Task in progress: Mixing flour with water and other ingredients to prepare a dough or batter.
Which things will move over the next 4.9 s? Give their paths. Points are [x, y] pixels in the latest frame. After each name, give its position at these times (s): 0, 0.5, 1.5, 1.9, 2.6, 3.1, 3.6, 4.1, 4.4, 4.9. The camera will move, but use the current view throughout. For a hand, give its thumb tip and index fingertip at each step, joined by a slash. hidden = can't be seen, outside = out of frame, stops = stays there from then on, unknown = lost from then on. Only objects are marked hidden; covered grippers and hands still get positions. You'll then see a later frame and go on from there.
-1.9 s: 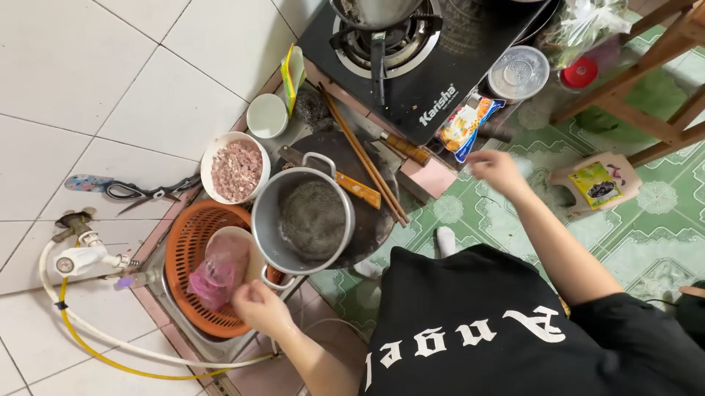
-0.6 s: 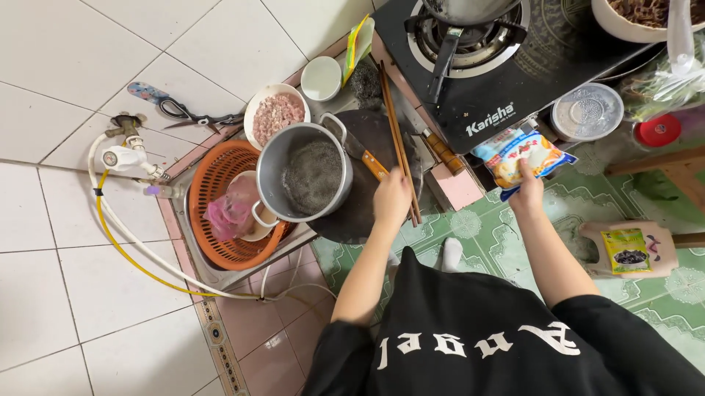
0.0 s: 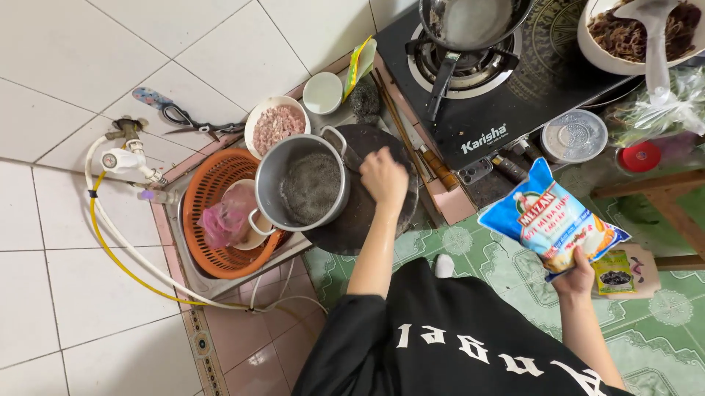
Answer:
blue and white flour bag: [551, 220] [472, 224] [422, 238] [407, 241] [364, 224] [370, 235] [362, 223] [349, 235] [349, 241] [348, 250]
knife with orange wooden handle: [372, 185] [360, 214] [335, 260] [347, 258] [333, 249] [324, 233] [219, 317] stops
left hand: [395, 165]/[385, 149] [371, 242]/[353, 215] [388, 240]/[380, 235] [393, 240]/[381, 226] [371, 214]/[369, 193] [354, 233]/[344, 230] [336, 237]/[331, 231] [316, 209]/[318, 217] [326, 219]/[328, 215] [313, 219]/[314, 217]
right hand: [579, 245]/[570, 227] [504, 235]/[496, 221] [455, 223]/[418, 217] [456, 217]/[418, 207] [394, 198]/[392, 192] [402, 222]/[395, 220] [391, 186]/[393, 179] [384, 216]/[384, 211] [379, 209]/[381, 210] [380, 230]/[384, 229]

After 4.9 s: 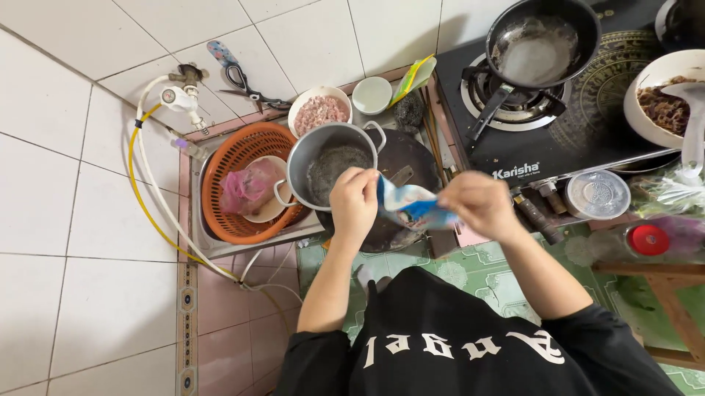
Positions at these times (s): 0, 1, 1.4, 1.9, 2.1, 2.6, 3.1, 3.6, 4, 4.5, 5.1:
blue and white flour bag: [414, 206] [416, 204] [411, 207] [413, 198] [409, 193] [427, 188] [425, 188] [442, 162] [440, 163] [446, 160] [435, 180]
knife with orange wooden handle: [394, 179] [394, 179] [394, 179] [394, 179] [394, 179] [394, 179] [383, 187] [377, 191] [374, 193] [377, 212] [368, 150]
left hand: [375, 175]/[376, 173] [398, 198]/[401, 198] [360, 173]/[364, 170] [387, 197]/[386, 196] [381, 187]/[383, 183] [414, 189]/[413, 184] [422, 164]/[418, 157] [434, 152]/[438, 145] [367, 223]/[368, 207] [366, 232]/[361, 215] [393, 170]/[388, 146]
right hand: [440, 201]/[444, 202] [461, 148]/[460, 149] [444, 205]/[444, 204] [452, 175]/[454, 172] [442, 169]/[444, 168] [438, 172]/[435, 164] [449, 175]/[453, 169] [440, 173]/[448, 170] [435, 167]/[436, 168] [428, 172]/[444, 172] [449, 169]/[464, 165]

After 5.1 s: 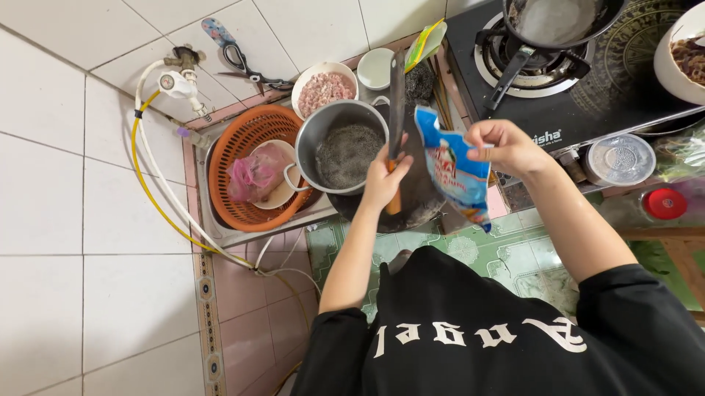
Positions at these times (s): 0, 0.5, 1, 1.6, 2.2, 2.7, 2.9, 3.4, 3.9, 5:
blue and white flour bag: [455, 168] [431, 206] [414, 196] [442, 214] [454, 218] [460, 218] [463, 218] [457, 217] [446, 190] [447, 195]
knife with orange wooden handle: [394, 143] [368, 181] [347, 171] [386, 181] [383, 218] [388, 224] [395, 217] [413, 176] [414, 170] [399, 176]
left hand: [410, 160]/[403, 136] [395, 209]/[396, 205] [378, 193]/[377, 196] [399, 198]/[393, 200] [396, 218]/[395, 194] [411, 206]/[421, 184] [412, 204]/[430, 178] [412, 194]/[405, 165] [410, 197]/[409, 176] [403, 201]/[393, 187]
right hand: [470, 156]/[485, 150] [459, 187]/[472, 180] [457, 211]/[477, 213] [471, 232]/[465, 224] [476, 229]/[481, 220] [475, 227]/[483, 218] [475, 227]/[483, 218] [476, 227]/[483, 217] [465, 192]/[470, 183] [429, 150]/[432, 146]

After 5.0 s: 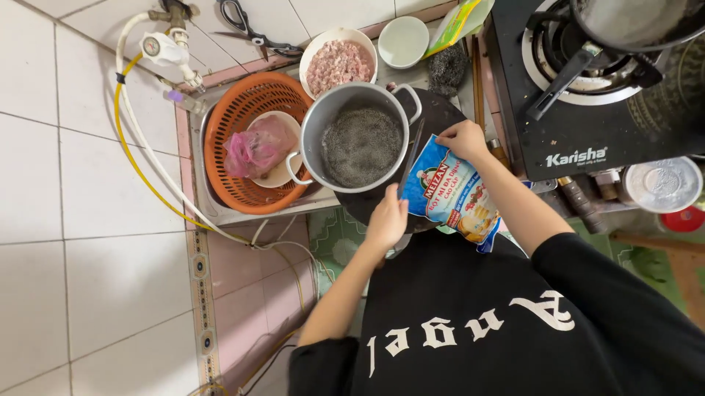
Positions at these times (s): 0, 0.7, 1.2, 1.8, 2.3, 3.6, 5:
blue and white flour bag: [452, 191] [458, 192] [455, 193] [454, 192] [450, 205] [420, 165] [435, 155]
knife with orange wooden handle: [404, 178] [408, 202] [415, 213] [379, 235] [397, 176] stops
left hand: [405, 201]/[395, 185] [415, 194]/[419, 162] [404, 230]/[408, 195] [379, 253]/[366, 231] [399, 208]/[394, 188] [394, 166]/[388, 162] [477, 86]/[480, 97]
right hand: [437, 141]/[440, 137] [440, 138]/[438, 136] [440, 140]/[440, 140] [443, 138]/[446, 137] [461, 154]/[459, 155] [466, 133]/[470, 126] [401, 181]/[405, 180]

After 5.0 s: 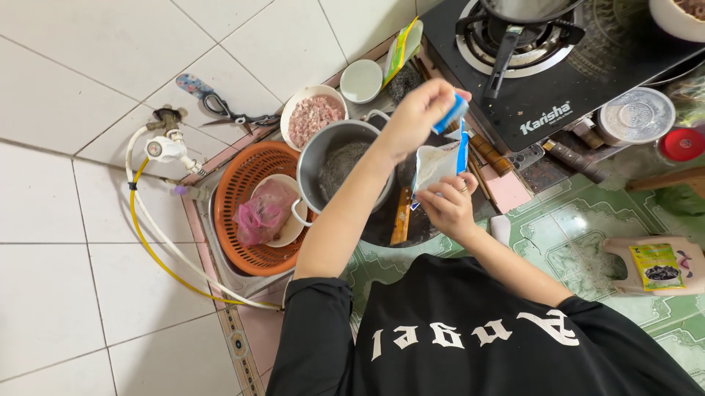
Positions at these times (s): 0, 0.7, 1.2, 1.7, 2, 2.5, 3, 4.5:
blue and white flour bag: [439, 163] [436, 162] [437, 160] [441, 156] [442, 156] [444, 155] [442, 159] [311, 228]
left hand: [452, 94]/[459, 102] [438, 43]/[444, 48] [423, 43]/[431, 47] [405, 104]/[411, 88] [427, 144]/[446, 107] [441, 125]/[469, 107] [452, 124]/[457, 122] [268, 213]/[263, 205]
right hand: [418, 197]/[421, 194] [432, 200]/[433, 196] [437, 199]/[438, 194] [441, 198]/[443, 192] [443, 197]/[446, 191] [445, 196]/[447, 191] [430, 208]/[486, 181] [341, 247]/[331, 224]

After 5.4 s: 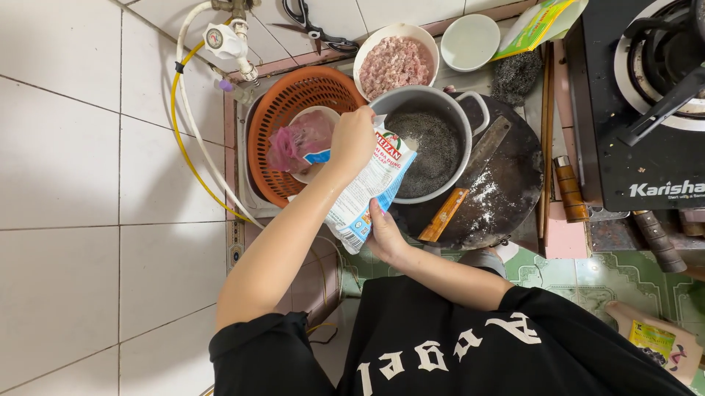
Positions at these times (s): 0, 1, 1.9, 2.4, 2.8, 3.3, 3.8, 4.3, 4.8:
blue and white flour bag: [369, 187] [367, 189] [371, 181] [373, 181] [377, 179] [382, 171] [386, 170] [380, 177] [384, 184]
left hand: [366, 125]/[372, 115] [386, 131]/[387, 118] [378, 133]/[385, 103] [384, 134]/[392, 107] [396, 137]/[401, 107] [388, 132]/[374, 133] [388, 128]/[380, 132] [379, 126]/[370, 129] [364, 152]/[355, 160]
right hand: [377, 201]/[357, 198] [393, 186]/[370, 185] [407, 174]/[372, 173] [399, 179]/[372, 175] [408, 178]/[384, 173] [424, 168]/[385, 165] [418, 168]/[384, 162] [412, 176]/[375, 172] [392, 209]/[366, 203]

